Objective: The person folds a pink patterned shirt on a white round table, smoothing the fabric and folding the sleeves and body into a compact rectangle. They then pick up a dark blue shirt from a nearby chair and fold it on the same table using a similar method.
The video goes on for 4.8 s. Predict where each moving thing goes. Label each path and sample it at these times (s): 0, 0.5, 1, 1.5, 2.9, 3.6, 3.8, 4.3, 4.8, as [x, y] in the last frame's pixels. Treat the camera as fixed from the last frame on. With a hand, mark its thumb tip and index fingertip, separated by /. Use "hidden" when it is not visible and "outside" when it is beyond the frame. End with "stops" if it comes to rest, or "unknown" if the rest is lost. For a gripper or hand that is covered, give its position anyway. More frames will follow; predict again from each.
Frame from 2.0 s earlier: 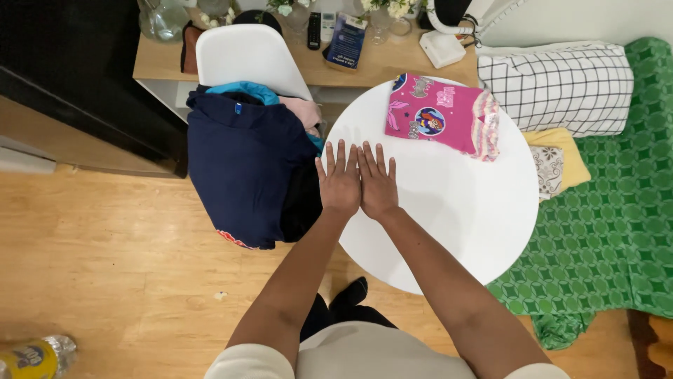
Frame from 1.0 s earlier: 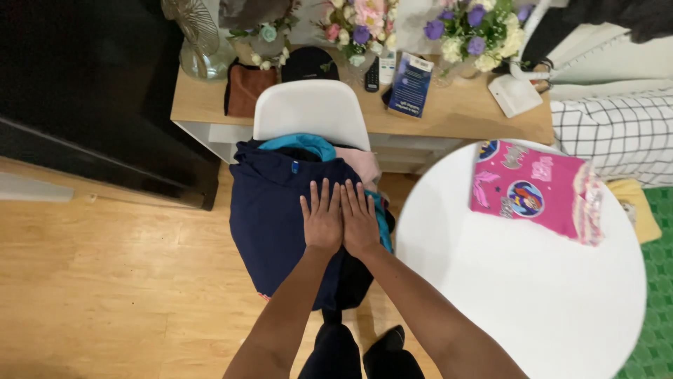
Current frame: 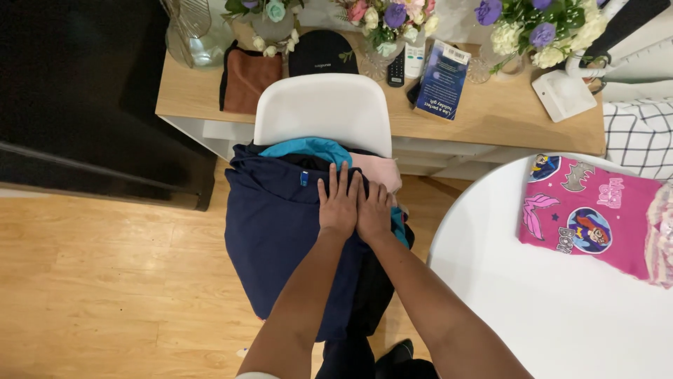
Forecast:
navy blue shirt: [284, 232] [281, 232] [286, 225] [282, 238] outside outside outside outside [601, 252]
left hand: [354, 197]/[356, 171] [358, 197]/[362, 173] [373, 217]/[372, 195] [382, 261]/[370, 233] outside outside outside outside [583, 268]/[600, 246]
right hand: [357, 202]/[361, 176] [365, 200]/[369, 174] [383, 212]/[377, 198] [417, 254]/[417, 249] outside outside outside outside outside

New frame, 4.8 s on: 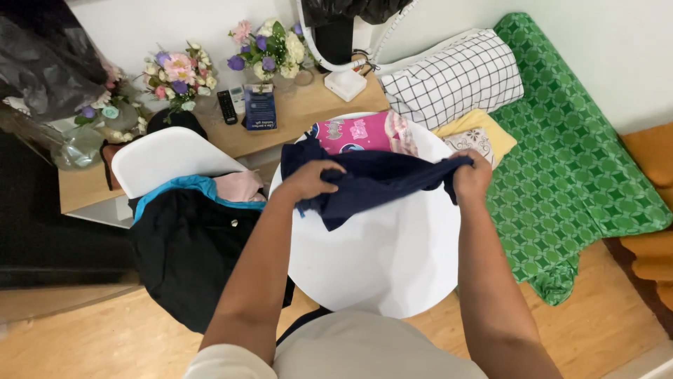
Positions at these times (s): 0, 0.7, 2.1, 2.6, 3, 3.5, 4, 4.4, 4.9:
navy blue shirt: [370, 179] [364, 197] [380, 223] [389, 164] [400, 165] [375, 208] [374, 217] [373, 233] [368, 233]
left hand: [335, 192]/[343, 174] [383, 187]/[390, 177] [367, 214]/[364, 185] [336, 139]/[323, 113] [333, 150]/[336, 129] [321, 269]/[318, 245] [328, 249]/[319, 240] [315, 301]/[308, 274] [317, 268]/[306, 255]
right hand: [465, 166]/[454, 157] [385, 196]/[384, 184] [422, 218]/[415, 201] [477, 139]/[463, 127] [469, 178]/[457, 178] [422, 272]/[408, 255] [423, 291]/[416, 271] [434, 295]/[422, 280] [418, 241]/[414, 231]

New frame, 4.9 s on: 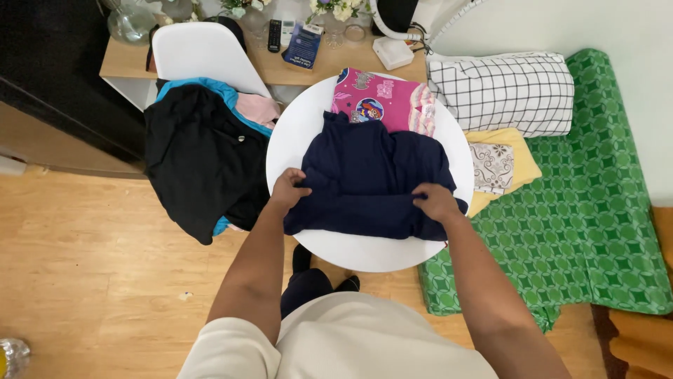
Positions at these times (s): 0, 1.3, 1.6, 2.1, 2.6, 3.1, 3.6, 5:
navy blue shirt: [370, 179] [368, 181] [370, 180] [371, 178] [370, 179] [373, 174] [369, 165] [370, 156]
left hand: [312, 195]/[307, 180] [308, 196]/[297, 183] [309, 179]/[304, 176] [303, 175]/[298, 167] [306, 197]/[280, 184] [295, 163]/[289, 151] [271, 155]/[264, 142] [321, 107]/[311, 83]
right hand: [414, 202]/[414, 193] [346, 218]/[343, 199] [349, 208]/[352, 200] [353, 206]/[351, 194] [329, 232]/[320, 199] [332, 227]/[332, 188] [331, 216]/[333, 179] [337, 192]/[327, 174]

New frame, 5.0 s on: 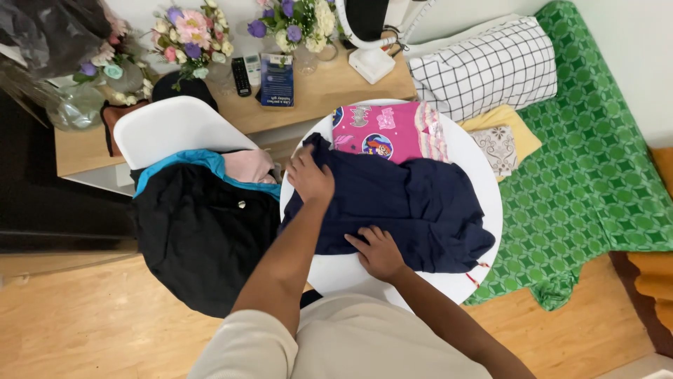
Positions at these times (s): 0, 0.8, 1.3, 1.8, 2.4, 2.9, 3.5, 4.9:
left hand: [321, 166]/[305, 145] [368, 260]/[371, 219] [417, 239]/[423, 210] [427, 251]/[424, 235] [435, 272]/[423, 258] [395, 262]/[392, 255] [418, 239]/[409, 217] [375, 265]/[367, 231]
right hand: [362, 253]/[347, 237] [381, 255]/[387, 227] [448, 241]/[448, 222] [442, 249]/[438, 228] [478, 274]/[474, 259] [490, 277]/[486, 264] [483, 235]/[477, 218] [436, 262]/[439, 225]

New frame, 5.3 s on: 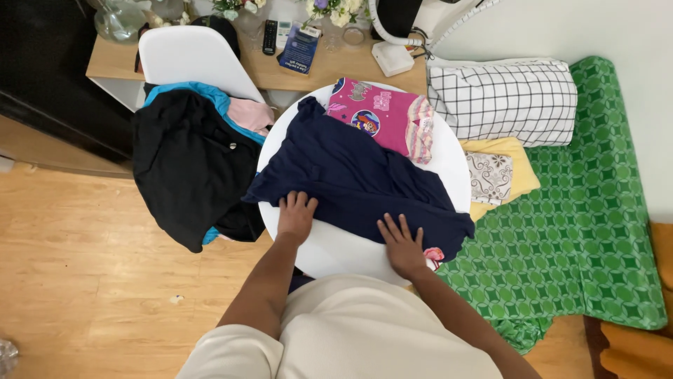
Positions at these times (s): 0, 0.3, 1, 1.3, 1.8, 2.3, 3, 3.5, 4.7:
navy blue shirt: [352, 184] [353, 185] [361, 192] [366, 192] [374, 188] [375, 193] [360, 184] [357, 193] [370, 208]
left hand: [307, 212]/[314, 203] [288, 204]/[294, 194] [291, 218]/[286, 215] [311, 189]/[312, 177] [324, 143]/[334, 128] [326, 132]/[329, 136] [312, 126]/[318, 112] [297, 132]/[307, 125] [315, 174]/[309, 150]
right hand: [387, 249]/[379, 224] [406, 245]/[393, 221] [395, 264]/[392, 232] [350, 235]/[356, 211] [330, 170]/[339, 140] [341, 149]/[343, 130] [359, 135]/[359, 124] [356, 160]/[353, 147] [337, 194]/[333, 186]

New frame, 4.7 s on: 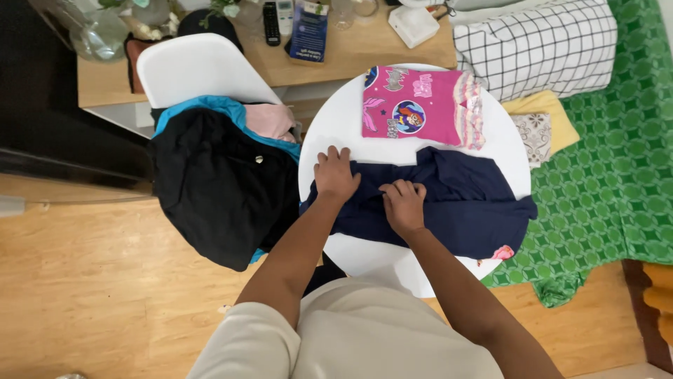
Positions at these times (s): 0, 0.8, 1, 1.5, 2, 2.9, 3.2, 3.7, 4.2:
navy blue shirt: [426, 208] [409, 198] [408, 199] [414, 198] [416, 203] [437, 196] [431, 194] [425, 202] [440, 198]
left hand: [358, 178]/[348, 152] [280, 151]/[280, 145] [283, 154]/[281, 148] [368, 177]/[369, 165] [385, 181]/[382, 174] [416, 176]/[423, 159] [468, 182]/[476, 161] [454, 169]/[463, 156] [457, 158]/[465, 149]
right hand: [387, 197]/[382, 190] [391, 208]/[384, 197] [392, 206]/[382, 195] [388, 200]/[386, 187] [403, 188]/[408, 180] [479, 183]/[473, 169] [479, 182]/[478, 168] [518, 168]/[512, 163] [576, 148]/[572, 128]

